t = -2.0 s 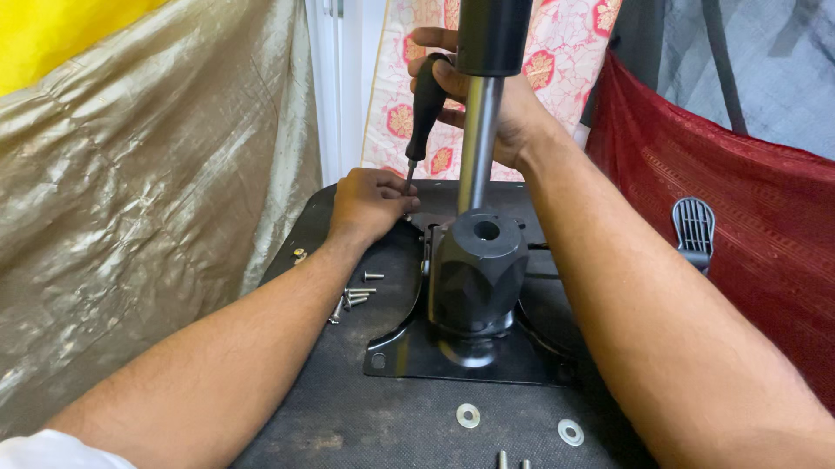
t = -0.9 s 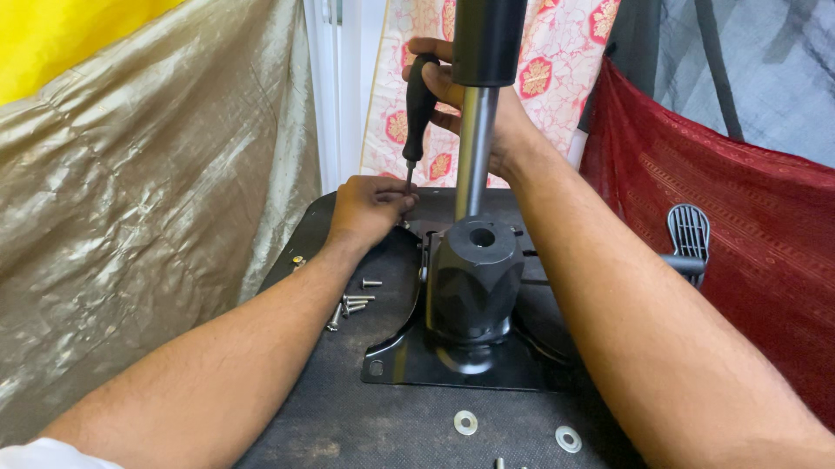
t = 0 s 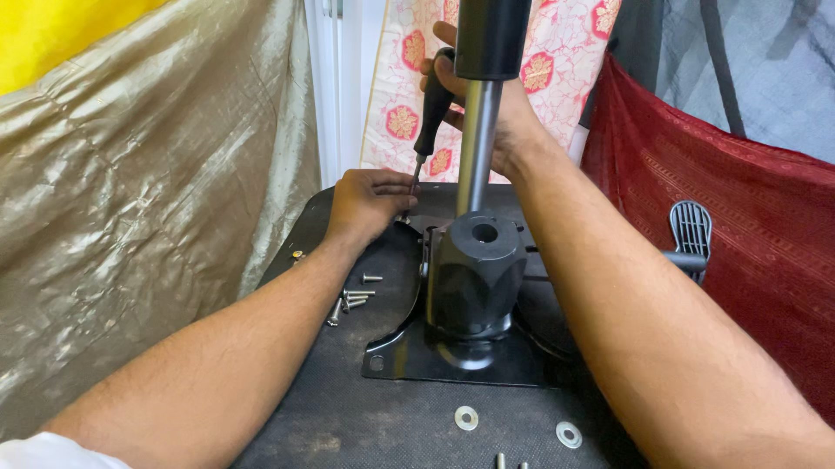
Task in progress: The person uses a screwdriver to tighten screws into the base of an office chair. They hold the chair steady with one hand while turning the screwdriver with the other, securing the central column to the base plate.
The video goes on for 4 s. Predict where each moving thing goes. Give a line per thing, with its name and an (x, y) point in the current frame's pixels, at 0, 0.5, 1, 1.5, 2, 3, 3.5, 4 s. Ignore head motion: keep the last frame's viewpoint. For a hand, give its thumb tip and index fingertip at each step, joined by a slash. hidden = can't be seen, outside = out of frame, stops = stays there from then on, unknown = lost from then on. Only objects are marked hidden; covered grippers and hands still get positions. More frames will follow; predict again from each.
right hand: (437, 63)/(443, 29) (431, 61)/(418, 47) (443, 55)/(420, 46) (428, 66)/(424, 48) (429, 78)/(434, 47) (428, 77)/(426, 38) (425, 82)/(419, 44) (419, 79)/(422, 54)

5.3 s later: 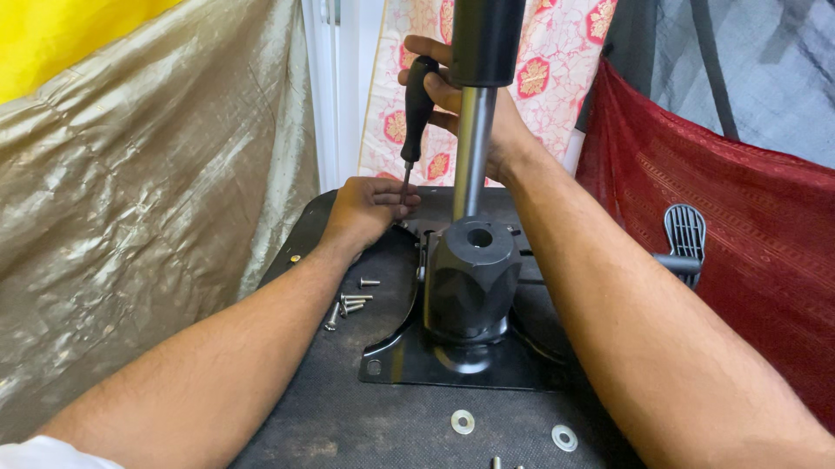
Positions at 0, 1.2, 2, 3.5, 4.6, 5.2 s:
right hand: (424, 81)/(414, 45) (428, 72)/(410, 47) (425, 75)/(409, 53) (432, 79)/(414, 53) (424, 83)/(428, 59) (418, 79)/(419, 54)

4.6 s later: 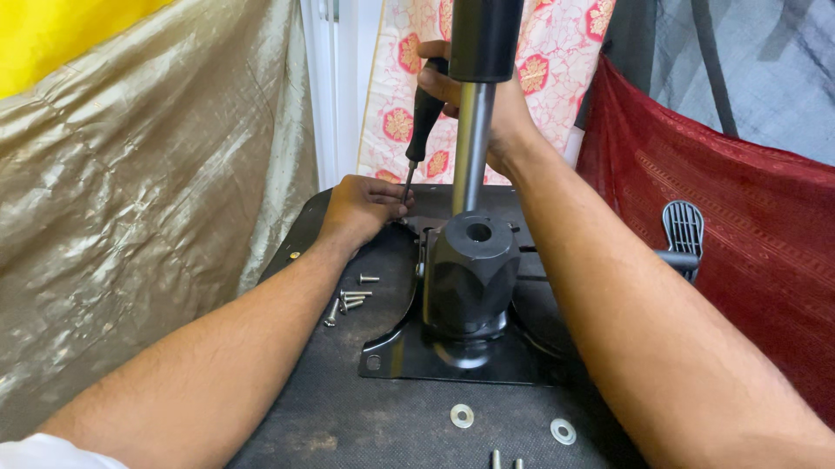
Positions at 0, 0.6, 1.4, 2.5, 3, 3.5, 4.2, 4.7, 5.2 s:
left hand: (404, 210)/(407, 196) (408, 213)/(405, 199) (407, 199)/(402, 189) (407, 206)/(399, 196) (408, 201)/(405, 193) (411, 202)/(410, 190) (413, 193)/(415, 172) (410, 195)/(418, 182) (408, 195)/(420, 179)
right hand: (422, 79)/(427, 55) (416, 75)/(418, 51) (418, 78)/(420, 47) (423, 77)/(418, 51) (418, 68)/(417, 48) (433, 60)/(423, 34) (414, 78)/(419, 44) (408, 91)/(418, 58) (405, 87)/(414, 48)

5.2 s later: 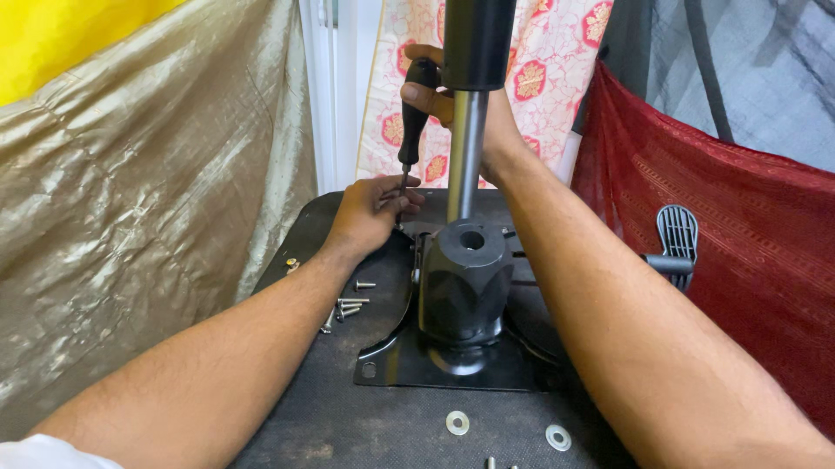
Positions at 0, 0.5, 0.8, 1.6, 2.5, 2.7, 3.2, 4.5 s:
left hand: (405, 199)/(417, 184) (406, 200)/(419, 186) (405, 201)/(418, 184) (408, 206)/(408, 196) (400, 212)/(405, 194) stops
right hand: (401, 94)/(410, 55) (398, 107)/(421, 61) (397, 109)/(424, 57) (395, 107)/(411, 65) (418, 96)/(424, 54) (415, 93)/(425, 59) (421, 82)/(413, 45) (417, 82)/(412, 43)

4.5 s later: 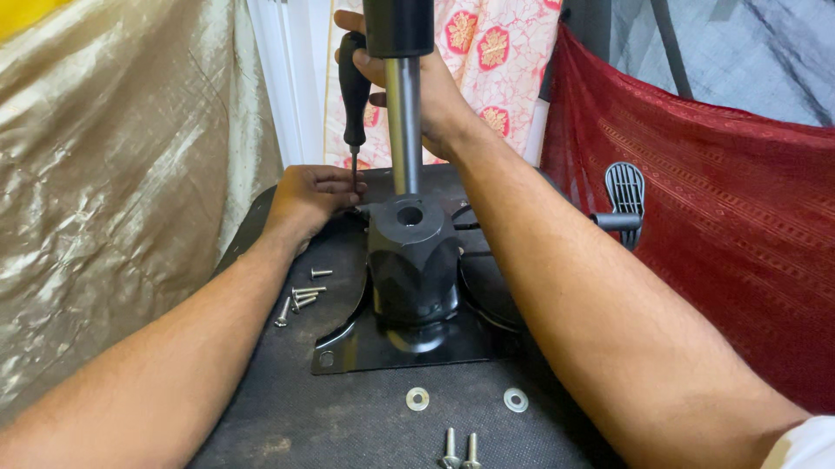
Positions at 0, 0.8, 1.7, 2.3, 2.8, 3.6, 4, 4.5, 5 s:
right hand: (353, 61)/(346, 21) (349, 70)/(344, 29) (351, 63)/(339, 27) (343, 80)/(343, 30) (348, 62)/(343, 21) (350, 52)/(345, 30) (353, 51)/(351, 34) (349, 66)/(352, 27) (343, 74)/(354, 37)

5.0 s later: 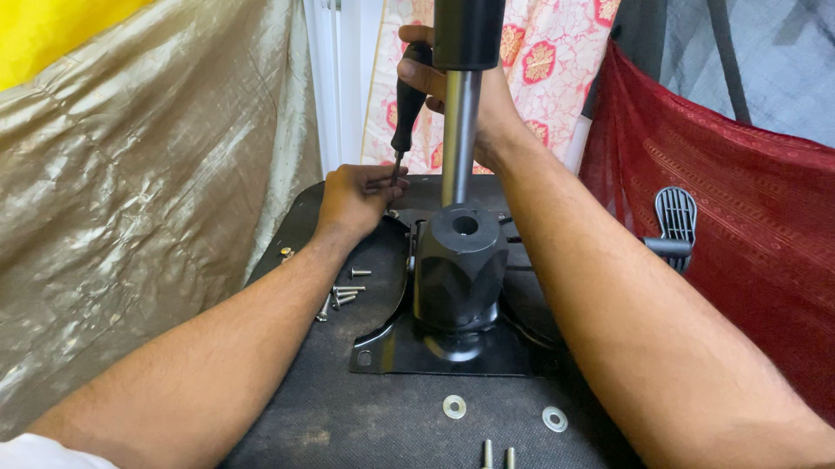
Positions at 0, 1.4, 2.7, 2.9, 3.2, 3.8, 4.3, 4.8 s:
black-handled screwdriver: (407, 115) (411, 113) (398, 110) (400, 112) (400, 110) (391, 107) stops
right hand: (397, 74)/(409, 38) (403, 64)/(406, 31) (401, 67)/(400, 28) (398, 69)/(399, 29) (403, 70)/(402, 26) (382, 86)/(391, 28) (385, 74)/(385, 25) (379, 81)/(379, 30)

